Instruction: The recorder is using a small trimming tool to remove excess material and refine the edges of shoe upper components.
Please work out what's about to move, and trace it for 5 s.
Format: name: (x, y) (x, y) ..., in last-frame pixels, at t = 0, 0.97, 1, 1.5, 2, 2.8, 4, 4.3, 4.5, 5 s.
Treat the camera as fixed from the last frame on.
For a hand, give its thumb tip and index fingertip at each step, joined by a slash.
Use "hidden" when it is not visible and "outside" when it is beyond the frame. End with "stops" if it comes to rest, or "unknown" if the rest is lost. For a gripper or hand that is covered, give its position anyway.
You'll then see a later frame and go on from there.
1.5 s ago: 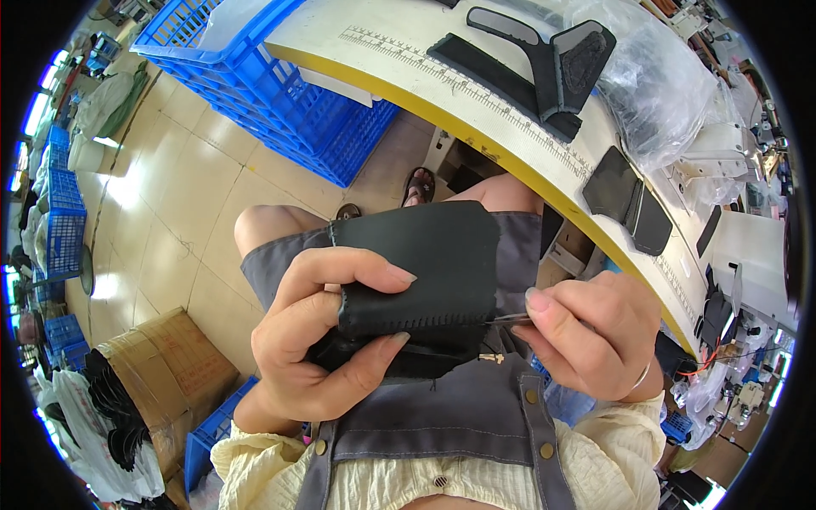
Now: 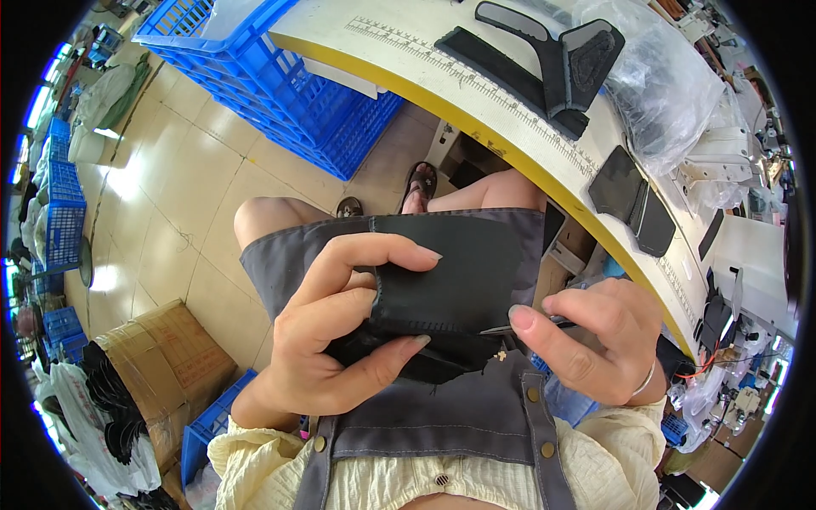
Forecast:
small metal thread snips: (542, 324) (494, 339) (492, 339) (477, 325) (464, 327) (494, 322) (483, 318) (475, 310) (544, 302) (582, 247)
smooth black leather panel: (453, 274) (455, 292) (454, 293) (459, 283) (449, 307) (460, 307) (465, 310) (473, 319) (480, 317) (455, 316)
black shoe upper piece with gray strip: (440, 357) (454, 373) (453, 373) (453, 361) (450, 368) (461, 366) (456, 364) (460, 369) (450, 366) (437, 383)
left hand: (410, 334)/(356, 337) (431, 355)/(391, 356) (432, 357)/(394, 357) (433, 346)/(446, 326) (454, 357)/(442, 348) (452, 350)/(426, 337) (471, 354)/(430, 344) (474, 361)/(465, 341) (458, 348)/(456, 333) (441, 347)/(434, 352)
right hand: (529, 332)/(514, 315) (524, 342)/(499, 328) (523, 343)/(497, 330) (513, 334)/(487, 310) (498, 343)/(474, 318) (524, 328)/(503, 305) (504, 327)/(491, 306) (501, 321)/(488, 295) (499, 341)/(501, 239) (458, 348)/(410, 285)

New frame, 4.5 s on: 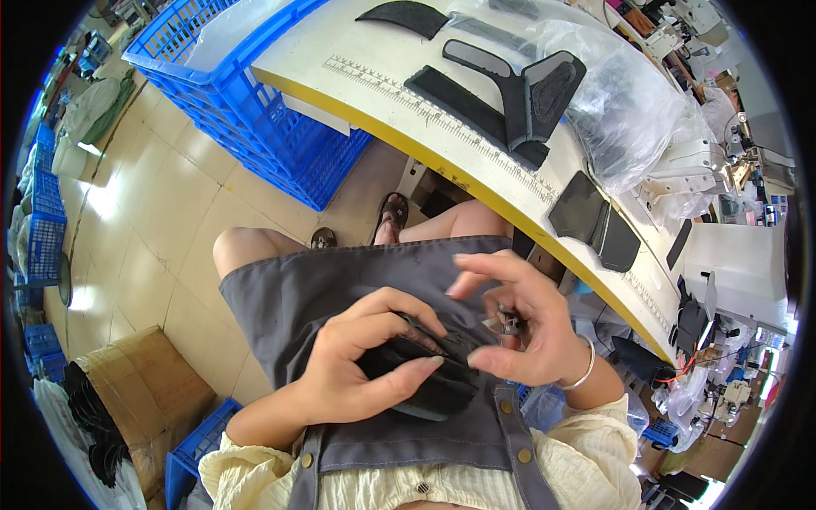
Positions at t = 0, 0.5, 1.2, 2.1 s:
small metal thread snips: (507, 320) (542, 268) (577, 202) (612, 177)
smooth black leather panel: (449, 337) (426, 337) (493, 227) (556, 180)
black shoe upper piece with gray strip: (423, 382) (412, 398) (382, 305) (377, 289)
left hand: (431, 366)/(428, 352) (414, 364)/(408, 369) (353, 252)/(366, 256) (329, 257)/(368, 229)
right hand: (468, 358)/(465, 265) (431, 366)/(384, 310) (528, 211)/(541, 208) (584, 168)/(590, 165)

